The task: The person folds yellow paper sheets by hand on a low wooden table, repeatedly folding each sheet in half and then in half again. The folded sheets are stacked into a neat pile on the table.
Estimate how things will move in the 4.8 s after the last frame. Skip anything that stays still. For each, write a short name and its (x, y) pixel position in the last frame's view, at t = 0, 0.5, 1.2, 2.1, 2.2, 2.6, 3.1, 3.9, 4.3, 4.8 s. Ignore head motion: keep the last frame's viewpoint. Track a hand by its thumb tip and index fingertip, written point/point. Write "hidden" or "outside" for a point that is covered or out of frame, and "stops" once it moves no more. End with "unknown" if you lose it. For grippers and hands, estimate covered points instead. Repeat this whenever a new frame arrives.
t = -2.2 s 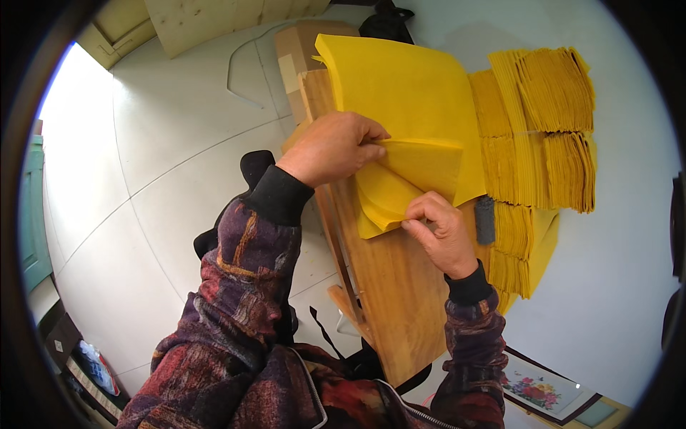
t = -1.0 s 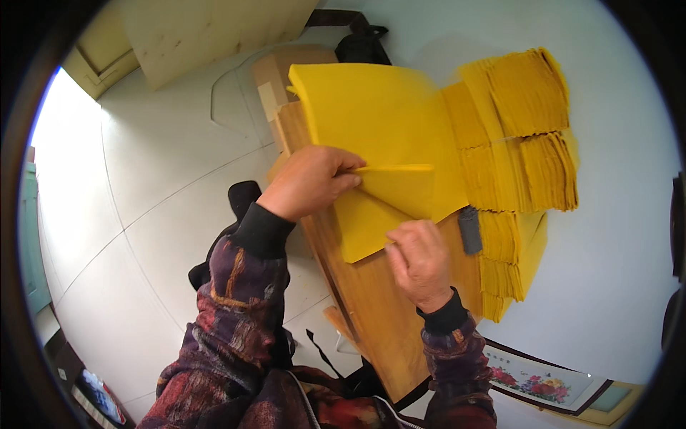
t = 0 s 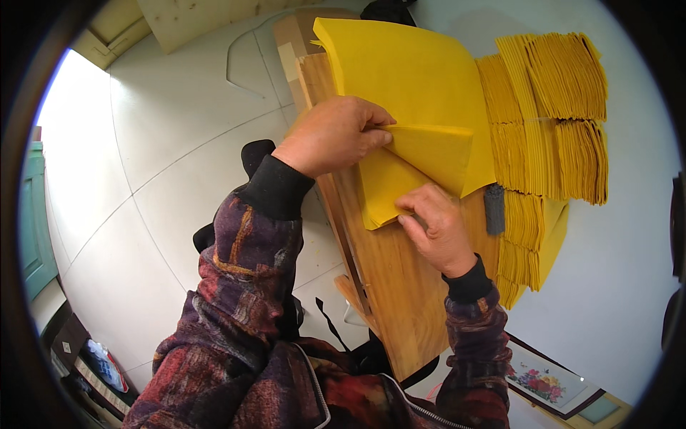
thin bunch of yellow paper sheets: (416, 116) (415, 117) (415, 115) (414, 122) (409, 123) (454, 202) (438, 298) (436, 301) (430, 287) (429, 289)
left hand: (381, 135)/(384, 124) (380, 134)/(381, 122) (379, 136)/(380, 126) (370, 142)/(377, 127) (365, 141)/(376, 128) (352, 183)/(390, 175) (370, 306)/(380, 302) (350, 285)/(391, 273) (392, 217)/(401, 206) (398, 219)/(408, 199)
right hand: (406, 216)/(410, 213) (409, 214)/(411, 209) (435, 190)/(443, 190) (427, 177)/(431, 161) (429, 177)/(432, 167) (449, 283)/(458, 280) (412, 345)/(423, 346) (419, 356)/(427, 352) (423, 343)/(433, 336) (428, 340)/(438, 334)

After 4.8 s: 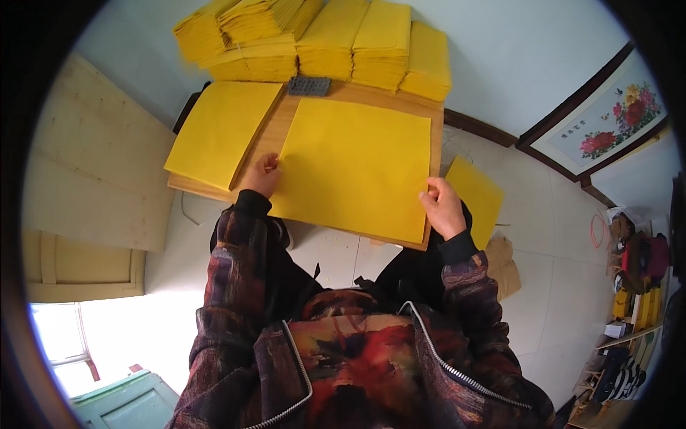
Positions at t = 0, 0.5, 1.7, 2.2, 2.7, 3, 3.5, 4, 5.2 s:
left hand: (279, 168)/(276, 155) (308, 227)/(318, 193) (322, 219)/(327, 191) (337, 233)/(328, 209) (336, 233)/(328, 208) (334, 222)/(329, 207) (336, 226)/(330, 213) (335, 232)/(330, 214) (331, 229)/(326, 213)
right hand: (421, 195)/(430, 182) (382, 238)/(382, 207) (389, 223)/(388, 217) (389, 221)/(384, 213) (354, 229)/(359, 217) (358, 223)/(365, 218) (387, 228)/(389, 222) (373, 223)/(382, 209) (356, 234)/(363, 218)

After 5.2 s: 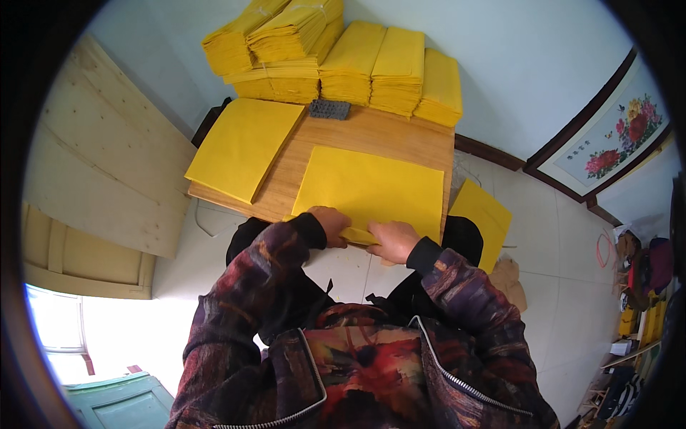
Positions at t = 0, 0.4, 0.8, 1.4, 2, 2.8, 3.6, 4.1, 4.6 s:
thin bunch of yellow paper sheets: (371, 201) (368, 208) (365, 214) (365, 224) (358, 253) (352, 255) (350, 245) (344, 248) (345, 241)
left hand: (346, 246)/(341, 231) (343, 250)/(345, 234) (342, 256)/(345, 242) (339, 244)/(338, 230) (331, 263)/(336, 248) (320, 256)/(322, 240) (318, 251)/(322, 238) (313, 247)/(316, 232) (313, 234)/(316, 222)
right hand: (370, 251)/(377, 237) (381, 253)/(383, 236) (386, 251)/(389, 233) (389, 255)/(390, 245) (388, 259)/(390, 235) (390, 270)/(390, 245) (388, 273)/(386, 243) (382, 283)/(378, 260) (377, 288)/(377, 277)

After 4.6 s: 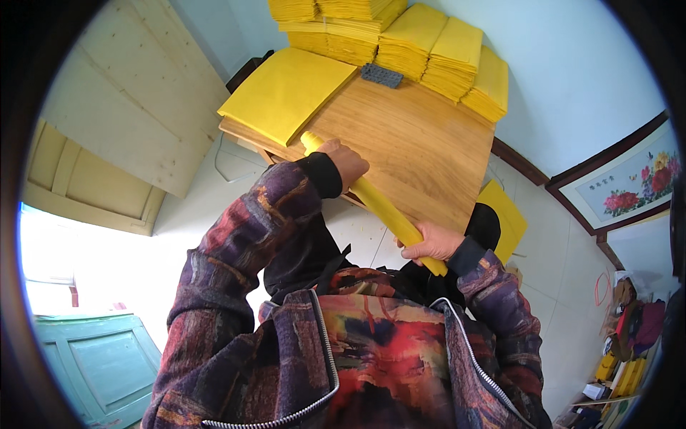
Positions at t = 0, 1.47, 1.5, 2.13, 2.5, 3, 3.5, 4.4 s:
thin bunch of yellow paper sheets: (375, 202) (425, 142) (422, 139) (407, 128) (389, 140) (386, 151) (407, 123) (429, 112)
left hand: (343, 189)/(350, 177) (431, 185)/(425, 166) (430, 183)/(425, 167) (406, 163)/(414, 153) (397, 179)/(405, 161) (400, 193)/(410, 177) (408, 169)/(413, 159) (412, 152)/(389, 77)
right hand: (398, 256)/(399, 245) (392, 182)/(396, 165) (394, 181)/(396, 165) (396, 196)/(398, 188) (402, 199)/(394, 196) (408, 206)/(402, 198) (409, 188)/(413, 166) (411, 156)/(417, 138)

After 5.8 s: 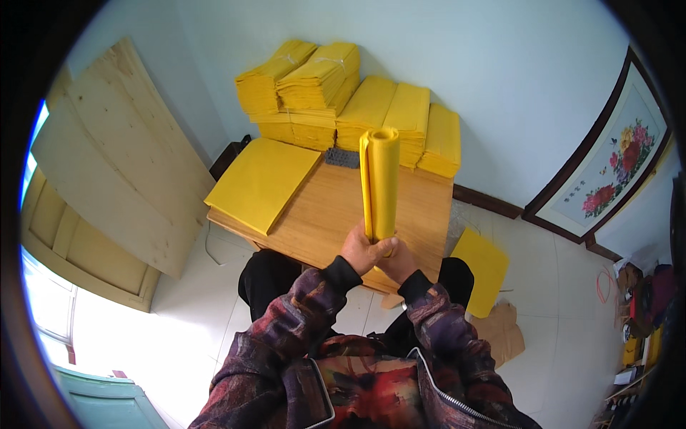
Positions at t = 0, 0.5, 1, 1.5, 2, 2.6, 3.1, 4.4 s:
thin bunch of yellow paper sheets: (379, 206) (363, 201) (382, 217) (401, 226) (391, 226) (375, 241) (374, 258) (377, 231)
left hand: (393, 240)/(392, 231) (388, 240)/(387, 233) (389, 247)/(391, 239) (398, 258)/(397, 227) (397, 265)/(393, 241) (359, 250)/(368, 237) (358, 260)/(370, 251) (373, 299)/(376, 267)
right hand: (366, 255)/(368, 242) (366, 265)/(367, 252) (378, 279)/(372, 268) (404, 285)/(374, 285) (370, 279)/(356, 275) (418, 264)/(425, 252) (394, 259)/(395, 256) (408, 187)/(411, 186)

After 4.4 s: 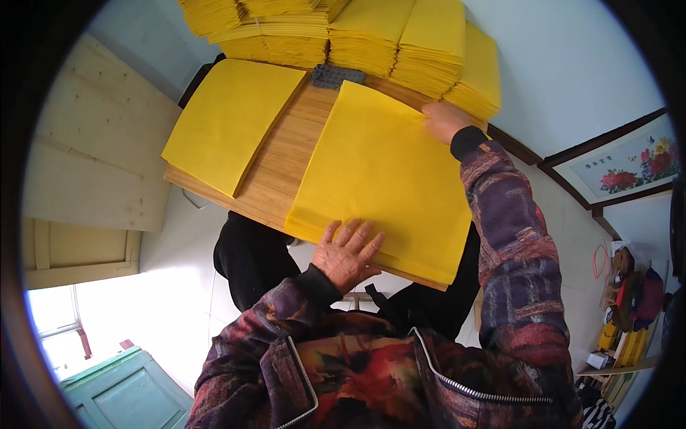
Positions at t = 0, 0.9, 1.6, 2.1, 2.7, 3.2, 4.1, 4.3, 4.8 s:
thin bunch of yellow paper sheets: (384, 180) (391, 187) (398, 184) (409, 187) (402, 183) (407, 187) (400, 186) stops
left hand: (375, 272)/(380, 235) (366, 272)/(381, 250) (372, 276)/(385, 253) (373, 276)/(387, 242) (307, 173)/(304, 151) (367, 277)/(380, 260) (365, 274)/(380, 259) (365, 275)/(381, 259) (348, 269)/(343, 233)
right hand: (427, 121)/(429, 120) (438, 127)/(438, 125) (441, 123)/(440, 122) (488, 187)/(490, 177) (488, 203)/(489, 192) (463, 223)/(461, 213) (444, 204)/(437, 187) (439, 200)/(433, 182) (430, 203)/(422, 183)

